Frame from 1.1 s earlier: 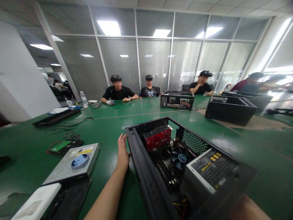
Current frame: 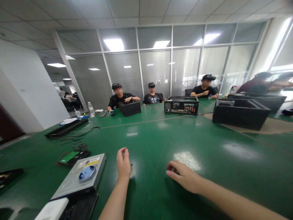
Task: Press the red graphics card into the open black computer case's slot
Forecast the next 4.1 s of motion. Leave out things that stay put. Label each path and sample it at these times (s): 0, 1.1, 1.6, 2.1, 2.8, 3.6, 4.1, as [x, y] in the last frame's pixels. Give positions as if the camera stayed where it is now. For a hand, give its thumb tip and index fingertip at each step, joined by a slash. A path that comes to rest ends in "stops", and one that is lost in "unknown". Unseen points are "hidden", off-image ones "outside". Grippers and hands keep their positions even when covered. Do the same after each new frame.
open black computer case: [130, 108] [130, 108] [130, 108] [130, 108] [130, 108] [130, 108] [138, 124]
left hand: [126, 150]/[126, 149] [136, 151]/[135, 149] [137, 151]/[135, 149] [136, 151]/[135, 150] [137, 154]/[135, 149] [136, 157]/[133, 155] [124, 151]/[119, 149]

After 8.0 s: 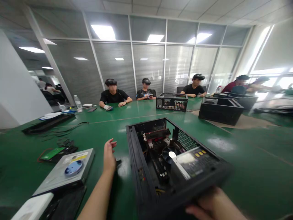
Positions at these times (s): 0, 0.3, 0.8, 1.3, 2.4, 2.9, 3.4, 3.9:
open black computer case: [169, 164] [129, 118] [122, 103] [122, 103] [122, 103] [122, 103] [122, 103] [129, 130]
left hand: [110, 144]/[115, 141] [112, 145]/[113, 143] [117, 145]/[118, 145] [125, 146]/[123, 146] [128, 151]/[124, 151] [127, 150]/[123, 149] [125, 149]/[122, 148] [105, 144]/[112, 139]
right hand: [176, 188]/[184, 196] [132, 134]/[134, 131] [135, 150]/[135, 146] [172, 150]/[171, 149] [172, 155]/[170, 149] [172, 156]/[169, 152] [171, 156]/[169, 151] [140, 140]/[141, 125]

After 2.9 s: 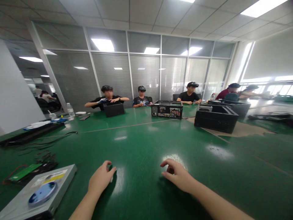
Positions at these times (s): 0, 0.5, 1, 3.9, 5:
open black computer case: [114, 109] [114, 109] [119, 142] [152, 211] [113, 111]
left hand: [115, 166]/[112, 165] [113, 164]/[110, 164] [88, 161]/[98, 154] [95, 160]/[101, 161] [107, 161]/[106, 161]
right hand: [165, 175]/[162, 168] [164, 175]/[161, 168] [126, 157]/[129, 138] outside [148, 180]/[148, 174]

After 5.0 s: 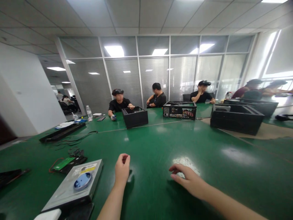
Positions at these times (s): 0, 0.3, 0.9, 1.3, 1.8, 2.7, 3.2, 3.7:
open black computer case: [135, 117] [135, 117] [135, 117] [135, 117] [135, 117] [135, 117] [135, 117] [146, 132]
left hand: [130, 156]/[129, 157] [133, 157]/[131, 157] [136, 159]/[134, 158] [136, 159]/[134, 158] [136, 159]/[135, 159] [136, 159]/[134, 158] [124, 155]/[123, 155] [121, 154]/[122, 154]
right hand: [172, 175]/[170, 170] [181, 164]/[180, 163] [179, 168]/[177, 169] [179, 169]/[177, 170] [179, 170]/[178, 171] [178, 171]/[177, 172] [178, 176]/[174, 165] [150, 138]/[149, 123]

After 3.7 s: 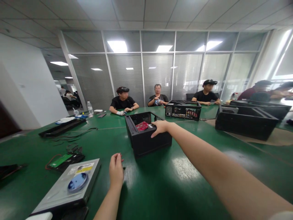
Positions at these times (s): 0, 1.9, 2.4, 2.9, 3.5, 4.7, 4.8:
open black computer case: [147, 133] outside outside [168, 151] [136, 111] stops
red graphics card: [142, 126] [183, 157] [185, 158] [184, 155] stops
right hand: [151, 138]/[150, 122] [189, 153]/[183, 149] [205, 172]/[191, 154] unknown

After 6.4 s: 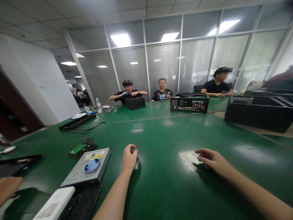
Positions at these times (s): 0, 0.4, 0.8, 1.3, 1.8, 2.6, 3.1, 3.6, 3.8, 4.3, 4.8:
open black computer case: [135, 103] [135, 103] [135, 103] [152, 135] [211, 200] [211, 200] [211, 200] [203, 193] [162, 149] [136, 107] [136, 107]
red graphics card: [188, 145] [188, 145] [188, 145] [188, 145] [188, 145] [183, 136] [179, 144] [176, 141] [176, 141] hidden hidden
left hand: [136, 149]/[136, 147] [133, 148]/[132, 146] [119, 144]/[119, 141] [119, 144]/[124, 141] [125, 142]/[128, 140] [129, 143]/[132, 144] [129, 143]/[131, 144] [128, 143]/[130, 144] [122, 144]/[123, 144] [126, 145]/[127, 144] [132, 146]/[131, 145]
right hand: [199, 157]/[195, 154] [197, 158]/[195, 151] [170, 159]/[169, 136] [152, 132]/[158, 128] [229, 205]/[208, 164] [183, 137]/[176, 131] [187, 150]/[180, 140] outside [177, 162]/[191, 164] [143, 135]/[147, 125] [185, 163]/[184, 161]

